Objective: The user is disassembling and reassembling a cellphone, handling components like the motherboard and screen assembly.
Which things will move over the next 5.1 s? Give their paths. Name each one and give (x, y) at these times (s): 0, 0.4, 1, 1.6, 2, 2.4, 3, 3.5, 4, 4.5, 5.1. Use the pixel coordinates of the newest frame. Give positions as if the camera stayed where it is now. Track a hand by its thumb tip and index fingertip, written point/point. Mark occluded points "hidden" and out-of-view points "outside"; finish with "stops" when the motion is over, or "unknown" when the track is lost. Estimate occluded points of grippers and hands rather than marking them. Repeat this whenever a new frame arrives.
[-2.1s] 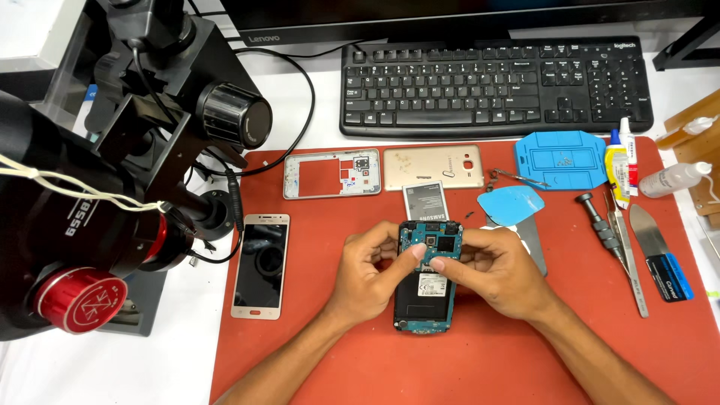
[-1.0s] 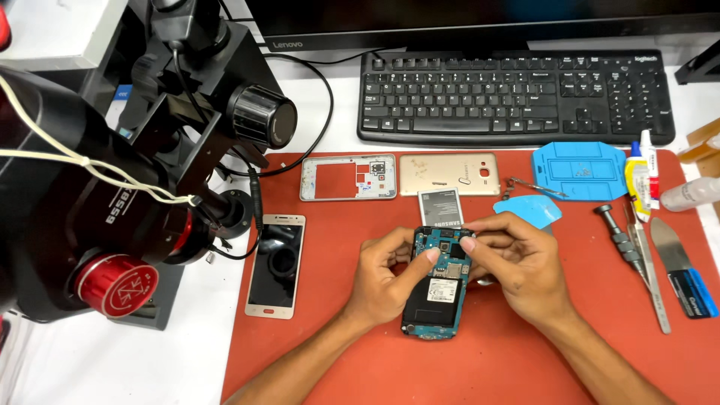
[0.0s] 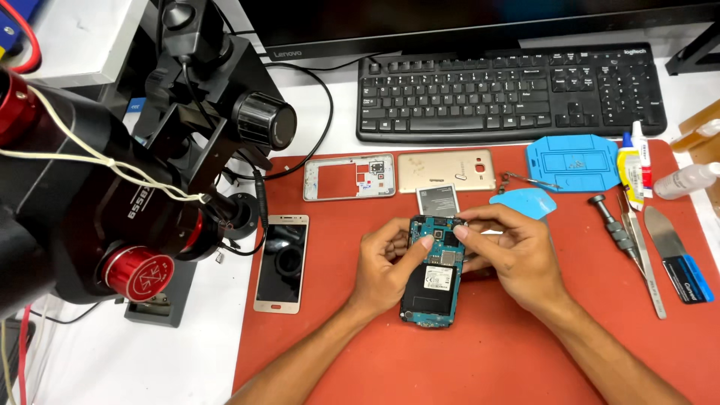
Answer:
phone chassis with teal motherboard: (433, 271) (434, 273) (435, 271) (438, 266) (440, 269) (435, 265) (433, 252) (446, 274) (459, 269) (466, 268) (481, 262)
left hand: (432, 238)/(431, 231) (430, 238)/(432, 231) (429, 234)/(429, 234) (434, 246)/(432, 245) (432, 252)/(431, 252) (430, 247)/(427, 247) (427, 261)/(434, 229) (441, 287)/(445, 243) (428, 258)/(426, 239) (432, 257)/(436, 253) (425, 240)/(419, 210)
right hand: (459, 231)/(460, 217) (462, 236)/(461, 221) (461, 241)/(461, 213) (460, 255)/(471, 204) (460, 260)/(474, 209) (458, 252)/(469, 207) (442, 267)/(442, 226) (447, 295)/(460, 246) (458, 291)/(444, 257) (471, 290)/(448, 259) (482, 269)/(458, 237)

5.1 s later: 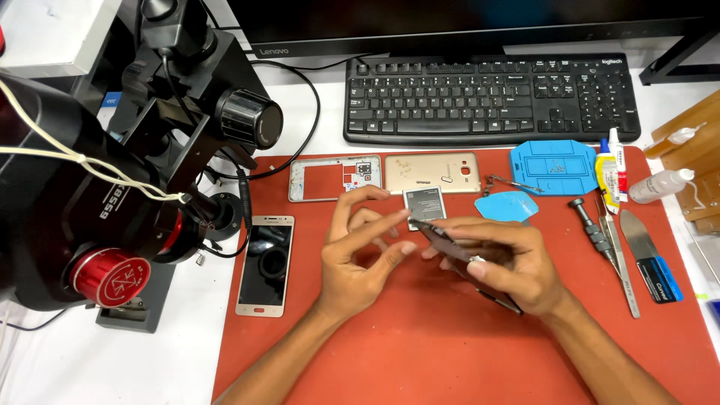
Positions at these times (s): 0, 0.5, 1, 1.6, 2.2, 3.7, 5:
phone chassis with teal motherboard: (467, 262) (469, 241) (454, 251) (430, 280) (434, 290) (439, 251) (397, 242)
thin shiny metal pry card: (498, 244) (498, 244) (498, 244) (498, 244) (498, 244) hidden (475, 232)
left hand: (412, 241)/(406, 211) (441, 264)/(432, 224) (435, 259)/(429, 241) (415, 286)/(415, 251) (416, 296)/(414, 267) (433, 236)/(429, 234) (387, 213)/(410, 199)
right hand: (468, 269)/(445, 237) (502, 223)/(481, 195) (467, 238)/(453, 210) (462, 268)/(451, 239) (444, 285)/(447, 255) (453, 238)/(455, 219) (467, 228)/(474, 248)

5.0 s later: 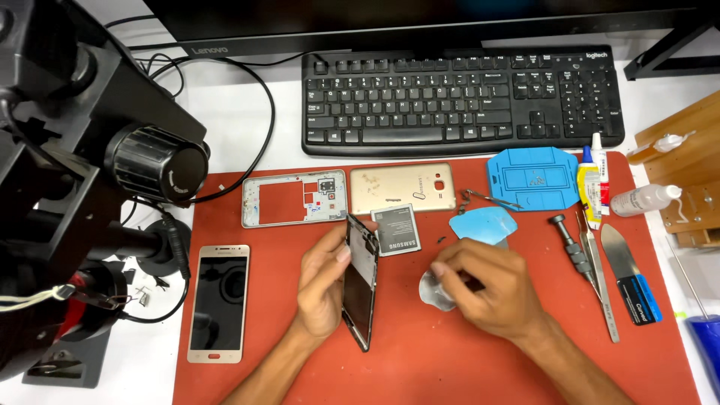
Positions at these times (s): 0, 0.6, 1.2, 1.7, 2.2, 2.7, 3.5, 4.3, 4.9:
phone chassis with teal motherboard: (360, 281) (351, 294) (390, 290) (398, 285) (399, 293) (393, 301) (401, 339) stops
thin shiny metal pry card: (443, 288) (462, 279) stops
left hand: (346, 251)/(375, 226) (349, 280)/(375, 252) (348, 248)/(374, 234) (387, 268)/(392, 261) (392, 273)/(385, 280) (389, 272)/(388, 233) (402, 318)/(393, 292) (399, 310)/(391, 282) (402, 308)/(393, 275)
right hand: (438, 262)/(446, 283) (385, 319)/(395, 284) (410, 299)/(417, 262) (413, 294)/(422, 258) (420, 277)/(421, 275) (412, 287)/(419, 286) (456, 241)/(459, 243) (516, 202)/(509, 203) (609, 179)/(603, 197)

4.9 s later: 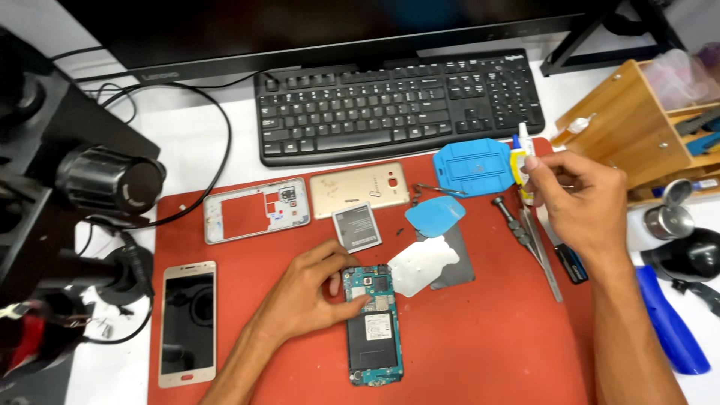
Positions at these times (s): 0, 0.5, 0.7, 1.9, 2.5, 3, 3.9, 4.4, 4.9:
gold phone screen assembly: (188, 323) (188, 323) (188, 323) (188, 323) (188, 323) (188, 323) (210, 317) (220, 371) (366, 293)
gray precision screwdriver: (519, 231) (519, 231) (518, 230) (465, 246) (491, 236) (485, 229) stops
left hand: (369, 298)/(358, 269) (370, 299)/(364, 271) (371, 299)/(366, 271) (366, 296)/(360, 273) (335, 269)/(328, 275) (273, 280)/(256, 288) (225, 331)/(169, 311) (180, 392)/(230, 355) (324, 308)/(329, 339)
right hand: (529, 159)/(527, 175) (515, 205)/(513, 200) (510, 224)/(515, 220) (466, 238)/(455, 230) (481, 227)/(477, 216) (410, 285)/(405, 276) (458, 272)/(459, 281) (458, 227)/(451, 226) (409, 293)/(401, 251)

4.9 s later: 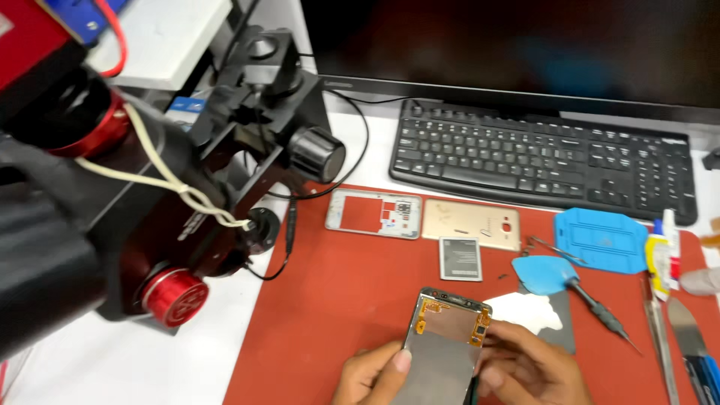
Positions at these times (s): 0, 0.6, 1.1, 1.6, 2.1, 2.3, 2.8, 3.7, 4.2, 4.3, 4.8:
gold phone screen assembly: (443, 354) (494, 347) (481, 352) (464, 357) (459, 357) (460, 359) (461, 356) (441, 335) (432, 333) (431, 333) (457, 348)
left hand: (407, 353)/(402, 385) (469, 337)/(443, 363) (461, 329)/(481, 341) (448, 326)/(444, 352) (446, 322)/(432, 350) (447, 323)/(433, 351) (452, 327)/(434, 353) (434, 306)/(432, 295) (422, 302)/(420, 290) (423, 302)/(421, 286) (450, 325)/(443, 306)
right hand: (487, 370)/(484, 325) (514, 351)/(554, 312) (504, 349)/(530, 320) (485, 353)/(510, 324) (479, 362)/(509, 324) (479, 363)/(508, 325) (481, 357)/(506, 319) (526, 331)/(526, 327) (627, 303)/(622, 298) (610, 304)/(603, 304) (605, 309)/(640, 302)

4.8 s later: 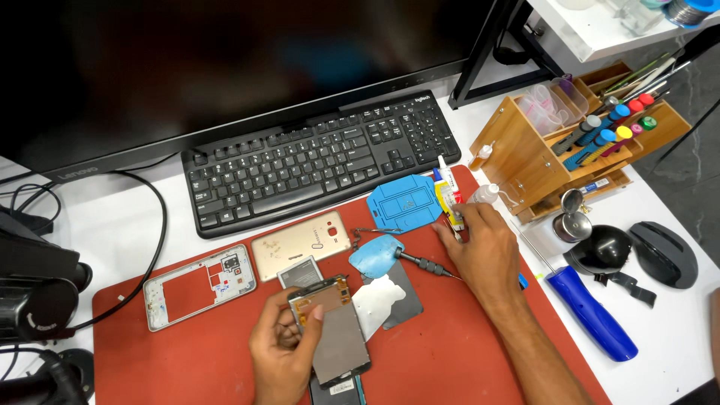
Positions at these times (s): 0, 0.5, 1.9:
gold phone screen assembly: (331, 331) (399, 357) outside
yellow glue tube with blue cap: (447, 199) (452, 204) (381, 251)
left hand: (318, 312)/(307, 297) (390, 330)/(379, 310) (251, 383)/(244, 359)
right hand: (436, 227)/(454, 209) (460, 218)/(457, 209) (390, 267)/(391, 245)

